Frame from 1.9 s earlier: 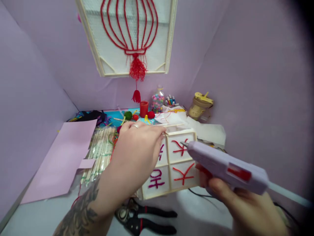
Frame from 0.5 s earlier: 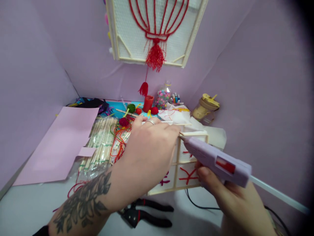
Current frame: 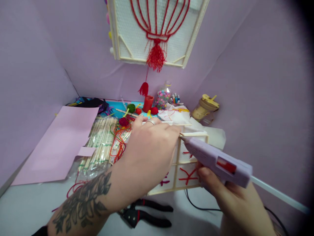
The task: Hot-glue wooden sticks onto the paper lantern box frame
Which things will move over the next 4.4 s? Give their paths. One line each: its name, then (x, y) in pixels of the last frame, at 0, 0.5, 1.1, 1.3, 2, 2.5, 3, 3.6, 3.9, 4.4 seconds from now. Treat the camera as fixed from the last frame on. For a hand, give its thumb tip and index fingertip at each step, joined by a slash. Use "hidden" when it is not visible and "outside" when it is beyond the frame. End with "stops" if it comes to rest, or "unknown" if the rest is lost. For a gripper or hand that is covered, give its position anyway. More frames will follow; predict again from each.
lavender hot glue gun: (219, 162) (221, 162) (218, 160) (217, 160) (221, 163) (219, 162) (225, 164) (228, 169) (231, 166) (216, 153)
left hand: (176, 135)/(179, 135) (177, 135)/(179, 135) (175, 134)/(178, 135) (176, 134)/(179, 135) (177, 134)/(179, 136) (177, 136)/(179, 137) (178, 135)/(179, 136) (177, 135)/(180, 136) (178, 135)/(180, 134) (175, 134)/(179, 123)
right hand: (198, 167)/(193, 157) (201, 167)/(194, 161) (200, 167)/(195, 158) (198, 166)/(194, 158) (200, 168)/(195, 161) (200, 167)/(196, 166) (203, 169)/(198, 164) (205, 173)/(198, 163) (203, 167)/(201, 166) (204, 163)/(202, 161)

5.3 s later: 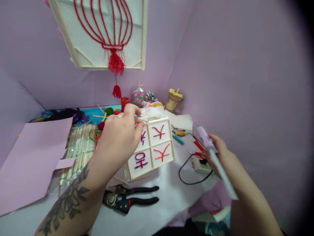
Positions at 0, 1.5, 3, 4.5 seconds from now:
left hand: (141, 122)/(140, 116) (144, 127)/(145, 121) stops

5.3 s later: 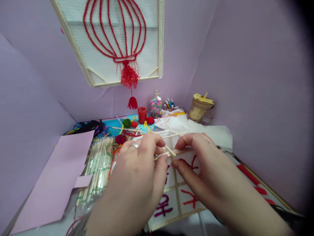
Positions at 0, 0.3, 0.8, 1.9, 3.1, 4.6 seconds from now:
short wooden stick: hidden hidden hidden hidden (103, 208) (166, 157)
left hand: (161, 155)/(163, 148) (160, 152)/(164, 149) (157, 149)/(163, 147) (114, 185)/(117, 188) (81, 234)/(102, 219) (159, 167)/(160, 161)

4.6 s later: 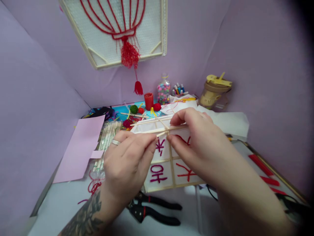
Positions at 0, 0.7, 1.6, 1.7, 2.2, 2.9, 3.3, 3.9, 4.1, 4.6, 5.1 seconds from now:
short wooden stick: (161, 134) (160, 133) (160, 134) (160, 134) (161, 137) (159, 137) (159, 138) (159, 139) (161, 139) (158, 142) (99, 164)
left hand: (154, 143)/(154, 137) (153, 140)/(154, 135) (151, 142)/(158, 140) (152, 143)/(158, 141) (152, 148)/(163, 146) (153, 149)/(156, 145) (152, 151)/(155, 148) (151, 155)/(159, 152) (150, 156)/(160, 151) (140, 149)/(151, 150) (95, 165)/(97, 168)

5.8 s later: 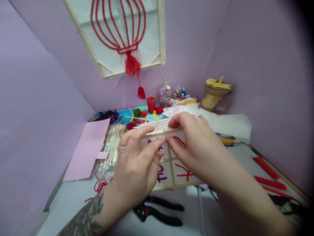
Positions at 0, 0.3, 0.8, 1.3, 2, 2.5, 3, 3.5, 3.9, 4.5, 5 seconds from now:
left hand: (155, 149)/(163, 139) (156, 147)/(164, 138) (156, 145)/(164, 136) (151, 142)/(160, 134) (152, 143)/(162, 135) (139, 144)/(137, 140) (145, 149)/(145, 157) (123, 137)/(121, 127) (113, 127)/(113, 124) (119, 131)/(124, 118) (141, 134)/(144, 123)

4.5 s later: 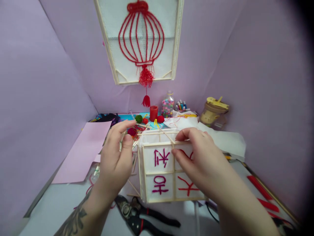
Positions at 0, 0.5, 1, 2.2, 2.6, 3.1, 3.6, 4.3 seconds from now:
paper lantern box with yarn characters: (172, 167) (173, 166) (175, 170) (138, 93) (139, 68) (168, 141) (169, 162) (169, 172)
left hand: (129, 135)/(136, 123) (151, 141)/(155, 130) (166, 141)/(174, 132) (60, 43)/(37, 17) (45, 41)/(31, 26) (134, 148)/(139, 148) (133, 157)/(138, 158) (120, 195)/(116, 178)
right hand: (178, 148)/(177, 143) (178, 147)/(177, 142) (180, 147)/(178, 143) (224, 134)/(215, 113) (225, 63)/(201, 67) (196, 141)/(191, 137) (186, 148)/(190, 150) (211, 188)/(211, 195)

